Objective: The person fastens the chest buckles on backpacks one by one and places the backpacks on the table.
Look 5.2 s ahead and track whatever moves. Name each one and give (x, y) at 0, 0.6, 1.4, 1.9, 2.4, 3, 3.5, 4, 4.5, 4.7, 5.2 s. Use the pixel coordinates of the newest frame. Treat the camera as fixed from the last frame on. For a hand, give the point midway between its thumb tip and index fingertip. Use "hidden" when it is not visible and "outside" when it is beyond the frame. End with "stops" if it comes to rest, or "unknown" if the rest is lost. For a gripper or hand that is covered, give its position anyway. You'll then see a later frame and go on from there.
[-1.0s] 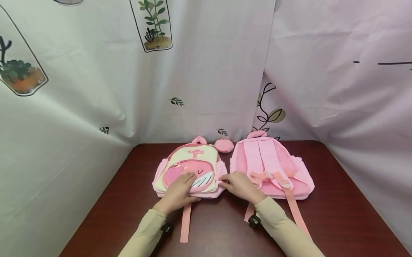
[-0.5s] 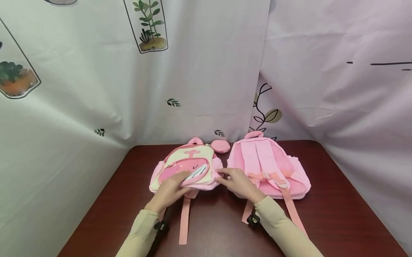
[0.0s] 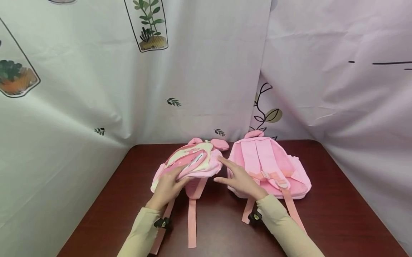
left hand: (188, 174) (185, 173) (194, 166) (190, 158) (178, 153) (163, 151) (157, 153) (159, 154) (155, 157) (154, 158) (153, 168)
right hand: (214, 169) (216, 160) (209, 156) (208, 153) (210, 146) (211, 146) (209, 154) (206, 160) (201, 166) stops

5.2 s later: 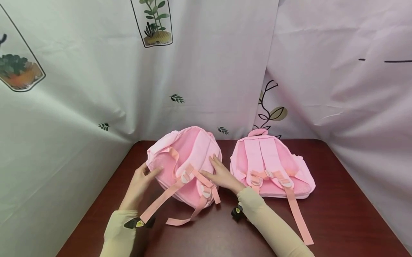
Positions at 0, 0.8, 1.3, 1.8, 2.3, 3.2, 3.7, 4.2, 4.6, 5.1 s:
pink backpack with whale design: (185, 165) (187, 170) (188, 172) (189, 175) (188, 175) (190, 174) (189, 170) (190, 167) (188, 169) (187, 169)
left hand: (156, 165) (157, 181) (157, 191) (155, 192) (147, 182) (166, 179) (164, 180) (168, 175) (185, 170) (205, 173)

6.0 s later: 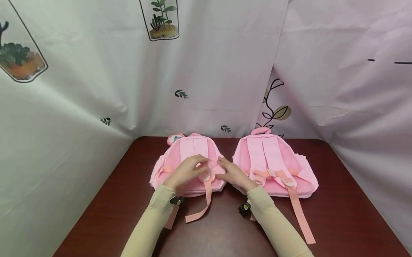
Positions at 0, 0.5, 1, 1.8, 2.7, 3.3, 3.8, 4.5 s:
left hand: (206, 166) (187, 156) (176, 154) stops

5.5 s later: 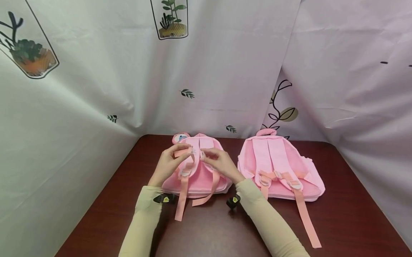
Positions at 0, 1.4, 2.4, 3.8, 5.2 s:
left hand: (186, 151) (196, 156) (195, 156) (195, 157) (197, 167)
right hand: (198, 156) (198, 162) (201, 163) (204, 161) (204, 168)

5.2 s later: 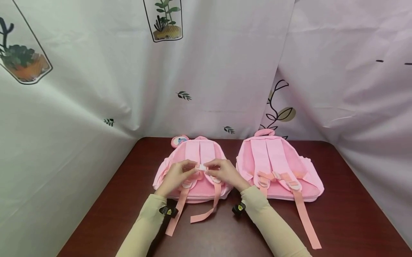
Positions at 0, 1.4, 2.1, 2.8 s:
left hand: (195, 169) (194, 178) (194, 178) (190, 172)
right hand: (202, 170) (200, 178) (200, 176) (219, 168)

